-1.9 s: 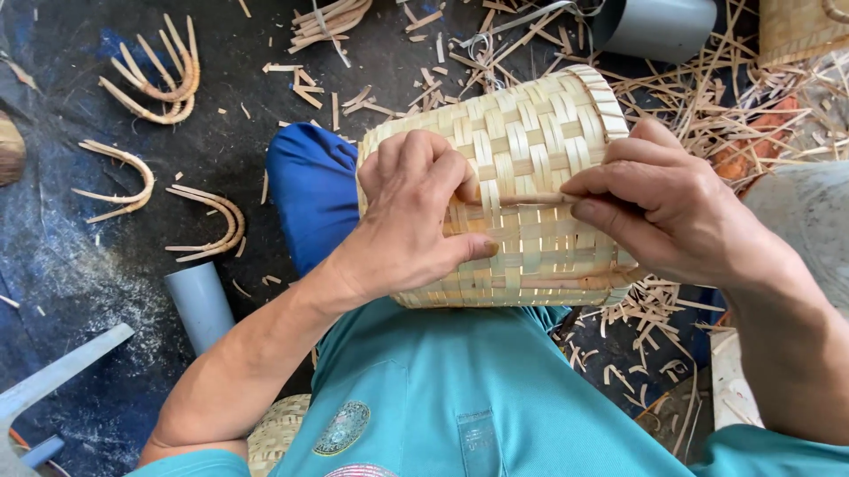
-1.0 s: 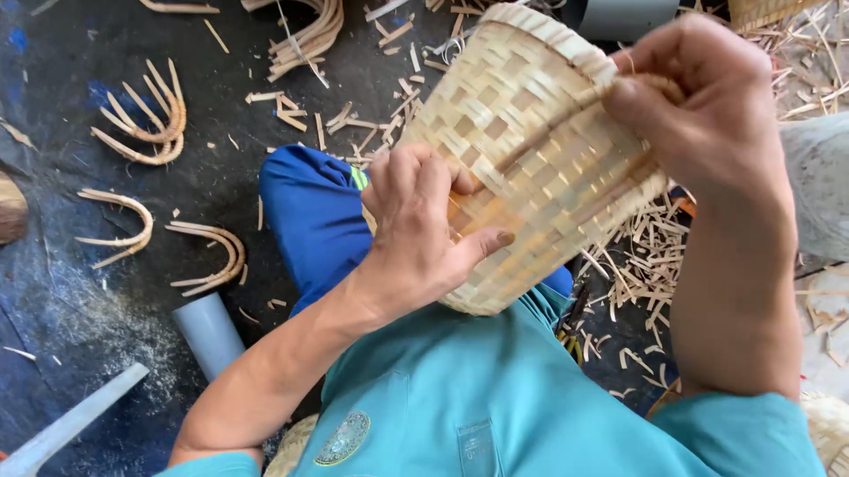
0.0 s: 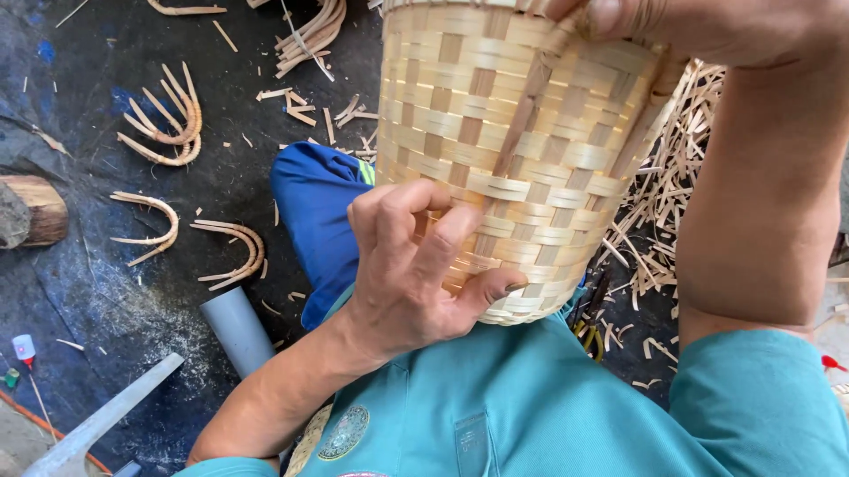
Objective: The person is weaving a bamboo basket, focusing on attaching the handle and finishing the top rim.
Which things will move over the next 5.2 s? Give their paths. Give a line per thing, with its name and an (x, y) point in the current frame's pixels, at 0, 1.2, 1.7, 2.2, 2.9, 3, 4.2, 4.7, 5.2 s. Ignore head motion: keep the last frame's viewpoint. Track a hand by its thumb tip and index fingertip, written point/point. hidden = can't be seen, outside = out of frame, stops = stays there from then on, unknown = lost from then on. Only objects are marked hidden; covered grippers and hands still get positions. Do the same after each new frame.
woven bamboo basket: (517, 146) (536, 153) (534, 150) (533, 150) (554, 177) (541, 182) (505, 181) stops
U-shaped rattan handle: (604, 46) hidden (586, 51) (583, 54) (613, 68) (603, 73) (563, 56) (549, 76) (525, 66)
left hand: (525, 282)/(476, 210) (531, 241)/(485, 191) (529, 237)/(485, 188) (520, 242)/(489, 196) (518, 263)/(475, 227) (509, 264)/(469, 233) (494, 160)/(451, 52) (487, 161)/(456, 20) (478, 168)/(437, 25)

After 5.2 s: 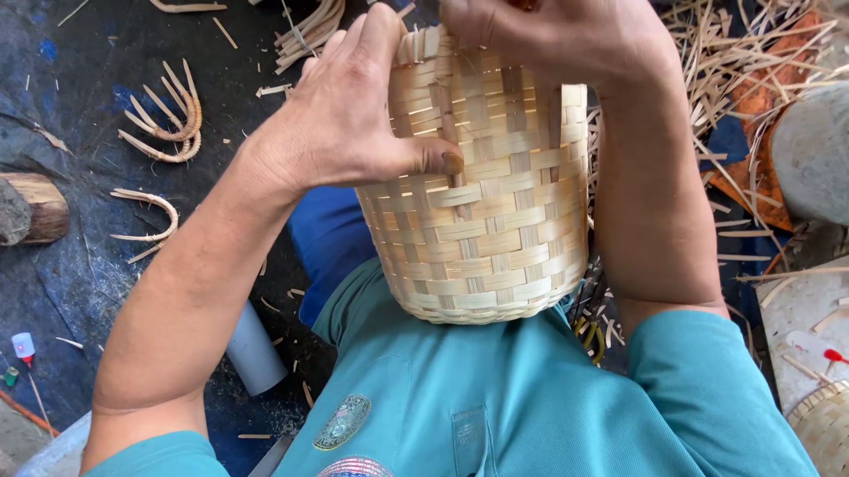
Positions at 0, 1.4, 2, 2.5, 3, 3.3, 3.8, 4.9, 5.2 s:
woven bamboo basket: (475, 172) (476, 176) (484, 177) (480, 170) (484, 169) (485, 164) (487, 166) (493, 185) (485, 180)
U-shaped rattan handle: (491, 64) (505, 99) (493, 85) (484, 74) (513, 89) (514, 87) (512, 89) (492, 79) (448, 88)
left hand: (451, 163)/(405, 27) (493, 255)/(452, 229) (490, 254)/(441, 230) (488, 246)/(437, 226) (515, 260)/(459, 227) (512, 275)/(461, 225) (517, 257)/(456, 217) (462, 75)/outside (429, 73)/(423, 34)
right hand: (487, 29)/(475, 20) (448, 79)/(444, 64) unknown

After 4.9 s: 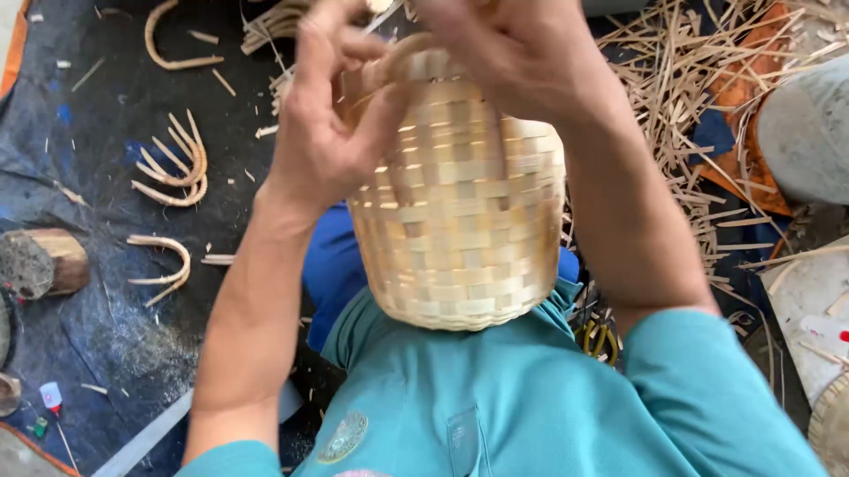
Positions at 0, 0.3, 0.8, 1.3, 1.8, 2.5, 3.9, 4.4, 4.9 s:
woven bamboo basket: (454, 192) (449, 189) (453, 189) (448, 170) (507, 173) (486, 181) (461, 161) (447, 172) (420, 173)
U-shaped rattan handle: (438, 95) (402, 108) (417, 119) (381, 125) (436, 224) (407, 246) (375, 182) (366, 209) (371, 210)
left hand: (408, 96)/(365, 7) (378, 97)/(370, 63) (396, 75)/(400, 67) (300, 77)/(350, 72) (383, 250)/(400, 202) (367, 241)/(352, 235) (409, 246)/(353, 186) (419, 276)/(297, 193) (403, 284)/(299, 184)
right hand: (425, 42)/(425, 51) (429, 76)/(480, 73) (435, 108)/(480, 131) (561, 83)/(556, 74) (651, 46)/(577, 42) (527, 97)/(474, 68) (539, 69)/(496, 52) (537, 94)/(499, 83) (514, 90)/(486, 74)

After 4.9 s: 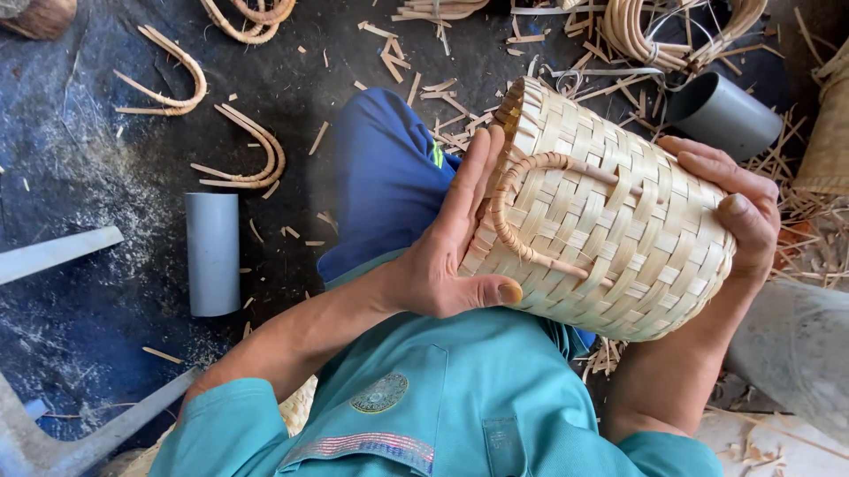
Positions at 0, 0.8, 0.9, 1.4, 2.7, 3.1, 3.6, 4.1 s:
woven bamboo basket: (597, 212) (589, 217) (591, 217) (595, 220) (553, 205) (591, 169) (556, 175) (540, 166)
U-shaped rattan handle: (537, 215) (512, 201) (514, 201) (513, 204) (490, 227) (479, 237) (485, 200) (481, 184)
left hand: (517, 298)/(476, 141) (510, 277)/(494, 232) (511, 276)/(489, 230) (513, 274)/(490, 223) (468, 101)/(546, 125) (458, 158)/(499, 162) (459, 109)/(509, 117) (456, 94)/(507, 96)
right hand: (739, 206)/(693, 168) (701, 195)/(660, 163) (701, 195)/(660, 163) (705, 202)/(665, 168) (678, 218)/(650, 175) (690, 210)/(664, 173) (646, 175)/(621, 150) (624, 176)/(598, 152)

